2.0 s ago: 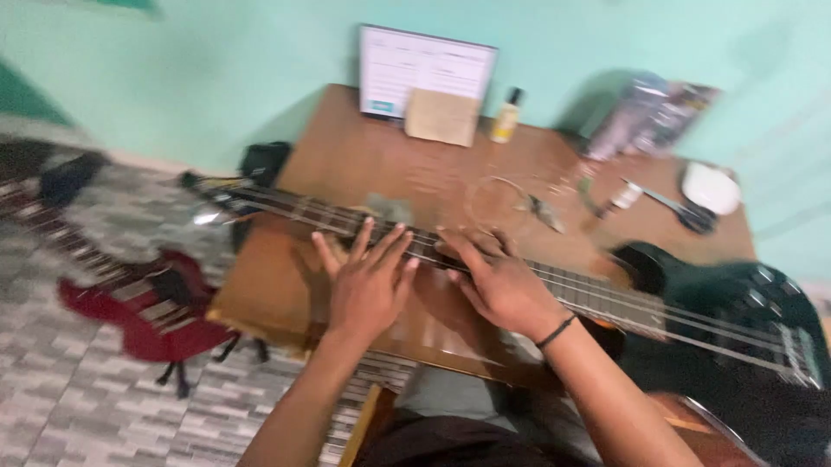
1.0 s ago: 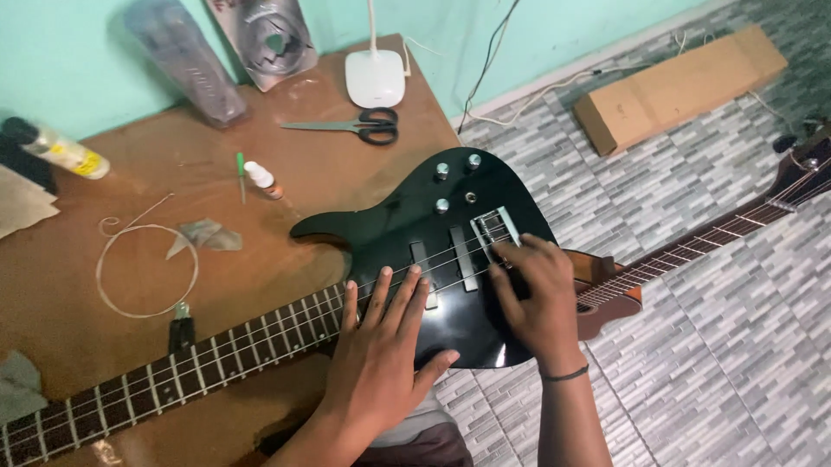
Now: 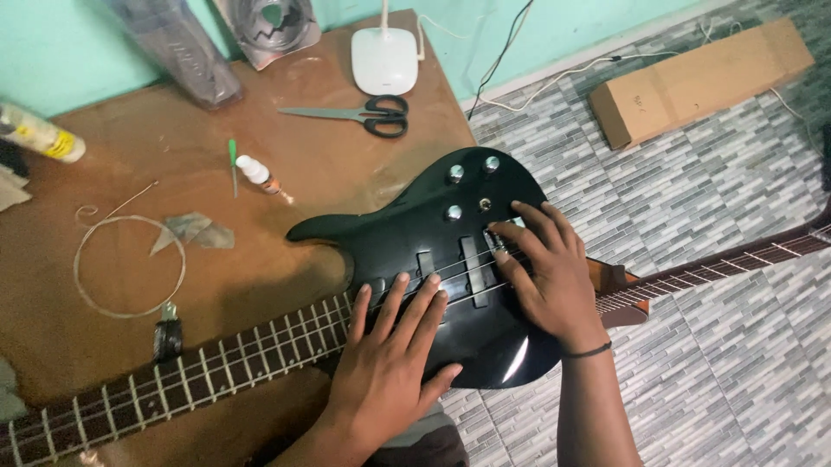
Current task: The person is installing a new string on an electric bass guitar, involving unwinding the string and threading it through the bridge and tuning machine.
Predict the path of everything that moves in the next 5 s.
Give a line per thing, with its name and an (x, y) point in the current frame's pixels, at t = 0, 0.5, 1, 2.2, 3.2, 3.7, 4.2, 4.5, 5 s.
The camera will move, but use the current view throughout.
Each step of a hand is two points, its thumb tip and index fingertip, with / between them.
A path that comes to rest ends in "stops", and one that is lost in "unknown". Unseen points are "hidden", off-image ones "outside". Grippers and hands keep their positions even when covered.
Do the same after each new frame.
black electric bass guitar: (340, 322) (340, 322) (340, 322) (43, 406) (48, 407) (51, 409) (60, 404) (11, 423) (4, 404)
left hand: (461, 367)/(444, 291) (417, 389)/(381, 311) outside/(107, 405) outside outside outside outside outside outside
right hand: (500, 255)/(493, 229) (491, 263)/(486, 234) (218, 444)/(196, 376) outside outside outside outside outside outside

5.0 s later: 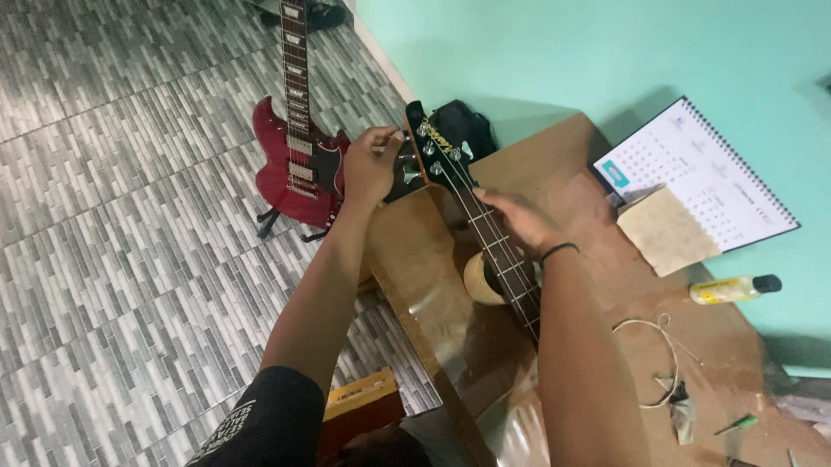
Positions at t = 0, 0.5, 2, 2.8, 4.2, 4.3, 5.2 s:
black electric bass guitar: (512, 279) (518, 283) (524, 302) stops
left hand: (399, 134)/(395, 130) (407, 141)/(403, 130) (424, 193)/(413, 170) (419, 167)/(417, 189) (419, 160)/(420, 181) (417, 161)/(419, 188) (417, 179)/(414, 171)
right hand: (489, 189)/(481, 195) (478, 200)/(469, 207) (481, 235)/(493, 251) (485, 237)/(495, 254) (495, 230)/(490, 243) (493, 228)/(492, 246) (494, 232)/(496, 249)

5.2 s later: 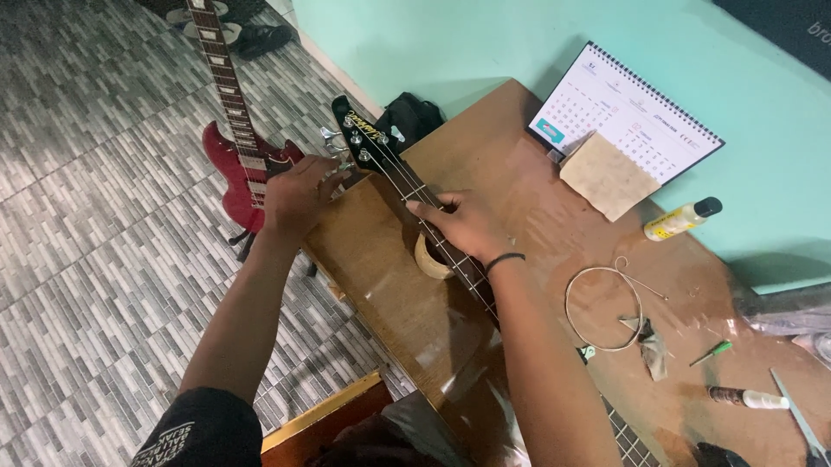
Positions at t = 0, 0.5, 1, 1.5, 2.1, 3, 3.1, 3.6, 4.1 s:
coiled metal bass string: (604, 307) (604, 307) (604, 307) (604, 307) (601, 314) (650, 311) (631, 345) (575, 431) outside
black electric bass guitar: (471, 276) (474, 275) outside stops
left hand: (341, 172)/(337, 164) (348, 163)/(339, 167) (495, 331)/(505, 295) outside (584, 335)/(608, 344) (654, 336)/(645, 343) (624, 355)/(618, 367) (525, 450)/outside outside
right hand: (419, 208)/(426, 224) (422, 203)/(426, 218) (499, 355)/(517, 302) outside outside outside outside outside outside

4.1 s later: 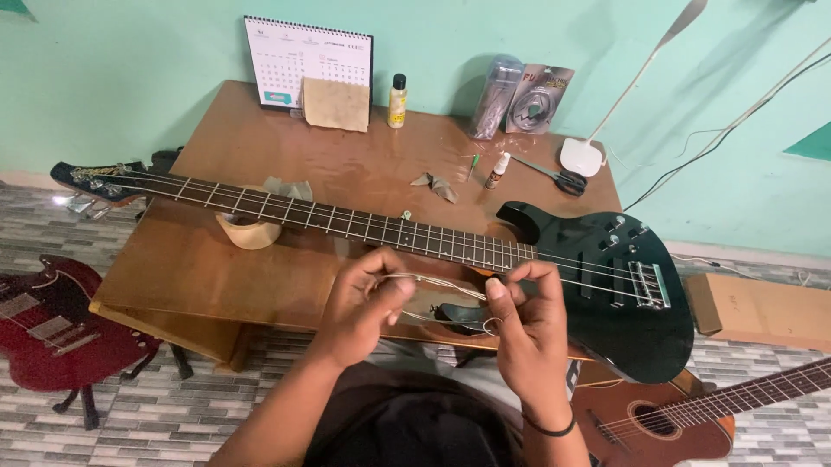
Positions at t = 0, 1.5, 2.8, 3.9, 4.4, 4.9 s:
coiled metal bass string: (441, 298) (478, 303) (469, 312) (464, 311) (473, 302) (457, 304)
left hand: (410, 284)/(401, 297) (461, 310)/(457, 279) (443, 279)/(446, 286) (433, 276)/(435, 297) (463, 295)/(461, 306) (424, 272)/(432, 283)
right hand: (495, 285)/(507, 286) (512, 311)/(502, 298) (631, 303)/(616, 250) (542, 322)/(538, 332) (502, 293)/(520, 316) (547, 289)/(517, 279)

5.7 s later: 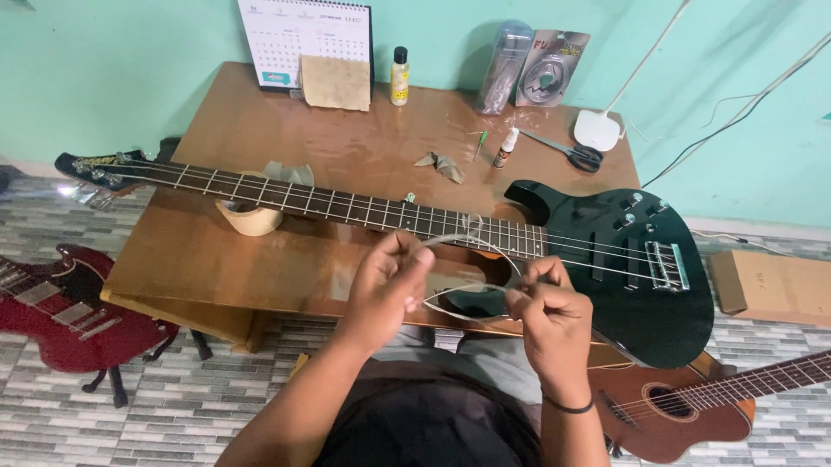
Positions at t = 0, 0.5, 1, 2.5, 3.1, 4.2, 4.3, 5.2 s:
coiled metal bass string: (470, 275) (484, 282) (460, 278) (483, 300) (477, 316) (425, 253) (426, 261) (476, 315)
left hand: (428, 260)/(417, 269) (464, 280)/(469, 304) (416, 260)/(421, 284) (417, 265)/(426, 299) (444, 279)/(444, 313) (388, 239)/(410, 231) (387, 242)/(412, 233) (438, 296)/(449, 320)
right hand: (511, 292)/(532, 327) (518, 270)/(538, 295) (573, 269)/(548, 269) (564, 278)/(556, 265) (526, 279)/(500, 295) (669, 287)/(661, 280) (628, 281)/(619, 271) (550, 296)/(533, 300)

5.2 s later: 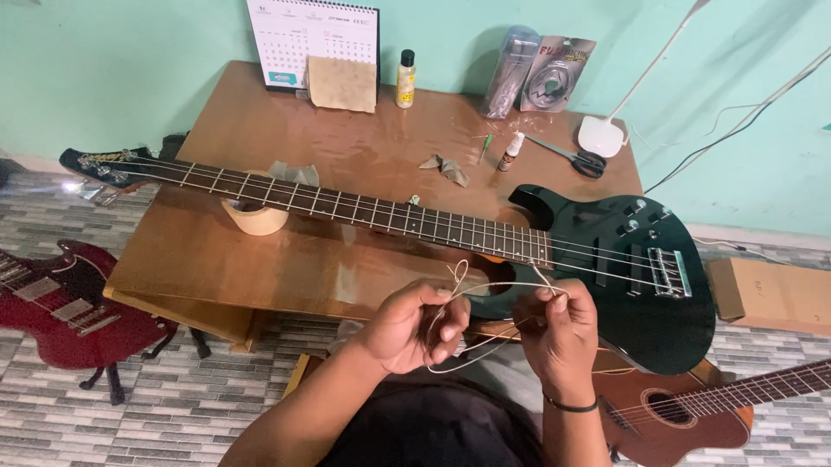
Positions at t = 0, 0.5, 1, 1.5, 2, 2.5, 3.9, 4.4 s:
coiled metal bass string: (483, 318) (453, 334) (475, 302) (442, 263) (532, 316) (457, 347) (524, 394) (486, 406)
left hand: (445, 298)/(457, 322) (477, 352)/(479, 395) (409, 255)/(433, 276) (353, 227)/(378, 249) (430, 325)/(421, 356) (481, 291)/(496, 282) (526, 329)/(525, 307) (527, 325)/(529, 313)
right hand: (558, 300)/(540, 304) (533, 276)/(521, 312) (564, 271)/(542, 283) (488, 303)/(485, 267) (631, 284)/(587, 266) (444, 330)/(427, 349) (632, 314)/(595, 330) (513, 315)/(510, 337)

